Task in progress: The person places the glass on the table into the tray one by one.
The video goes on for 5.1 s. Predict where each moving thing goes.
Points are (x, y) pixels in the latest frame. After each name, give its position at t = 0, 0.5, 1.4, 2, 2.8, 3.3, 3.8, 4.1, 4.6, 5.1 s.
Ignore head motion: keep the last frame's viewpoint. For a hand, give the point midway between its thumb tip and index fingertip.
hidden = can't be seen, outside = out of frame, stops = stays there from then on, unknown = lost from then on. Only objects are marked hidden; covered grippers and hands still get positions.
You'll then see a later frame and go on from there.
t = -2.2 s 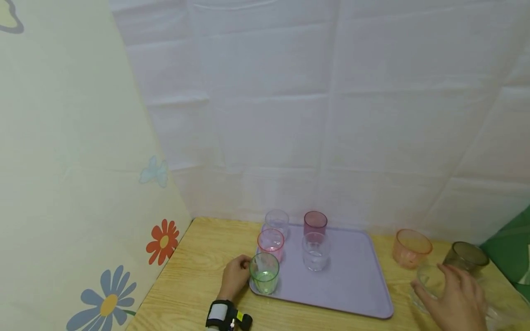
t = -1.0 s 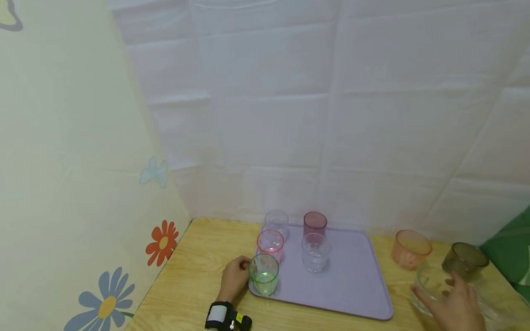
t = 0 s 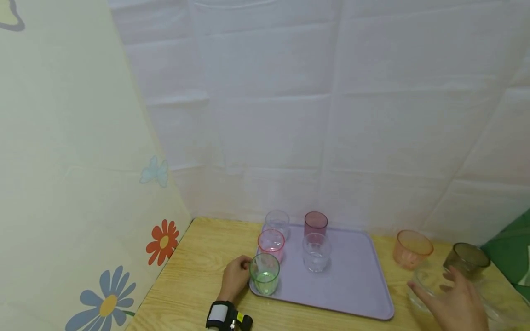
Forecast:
clear glass: (429, 290) (419, 286) (400, 282) (380, 281) (356, 280) (343, 278) (333, 278) (328, 278) (320, 280) (317, 280)
right hand: (442, 276) (433, 275) (407, 269) (387, 270) (363, 271) (349, 271) (338, 270) (334, 272) (326, 273) (323, 274)

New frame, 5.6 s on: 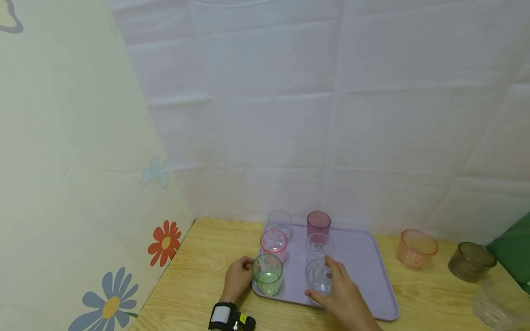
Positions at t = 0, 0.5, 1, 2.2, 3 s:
right hand: (326, 275) (329, 273) (343, 270) (409, 273) (450, 279)

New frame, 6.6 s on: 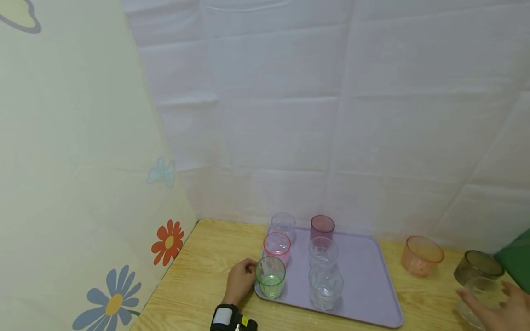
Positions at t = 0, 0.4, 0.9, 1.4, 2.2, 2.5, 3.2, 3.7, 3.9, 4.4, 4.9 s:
clear glass: (480, 301) (465, 295) (445, 286) (428, 279) (407, 259) (397, 255) (385, 248) (378, 243) (376, 240) (371, 235) (368, 233)
right hand: (500, 287) (481, 284) (457, 276) (440, 265) (417, 241) (407, 240) (395, 234) (389, 229) (386, 227) (381, 223) (378, 223)

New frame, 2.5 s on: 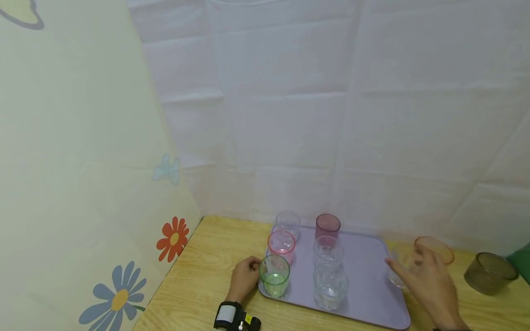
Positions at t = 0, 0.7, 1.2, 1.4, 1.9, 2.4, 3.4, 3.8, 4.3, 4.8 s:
clear glass: (403, 266) (391, 258) (385, 252) (382, 249) (378, 244) (375, 241) stops
right hand: (415, 251) (403, 245) (396, 239) (393, 237) (388, 232) (385, 232) (379, 228) (379, 228) (381, 229) (389, 230)

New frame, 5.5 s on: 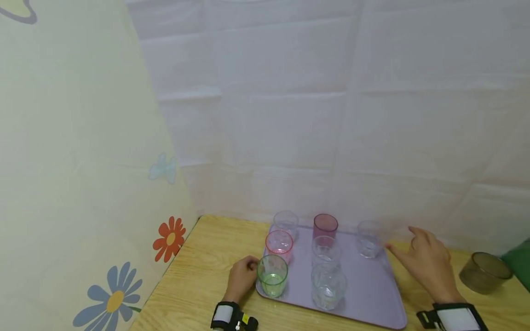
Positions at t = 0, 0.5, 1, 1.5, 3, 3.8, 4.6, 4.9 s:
wide pink glass: (426, 256) (425, 256) (425, 257) (425, 257) (411, 259) (404, 263) (393, 264) (389, 265)
right hand: (410, 237) (435, 244) (439, 248) (440, 248) (426, 250) (417, 255) (406, 258) (401, 257)

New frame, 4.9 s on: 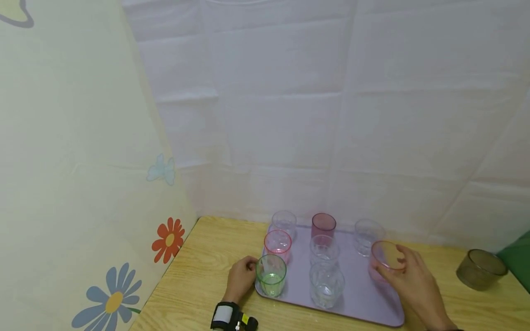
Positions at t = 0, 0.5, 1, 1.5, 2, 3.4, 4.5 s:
wide pink glass: (387, 263) (381, 263) (376, 263) (373, 271) stops
right hand: (398, 255) (392, 255) (387, 256) (384, 266) (384, 266) (415, 262) (453, 264)

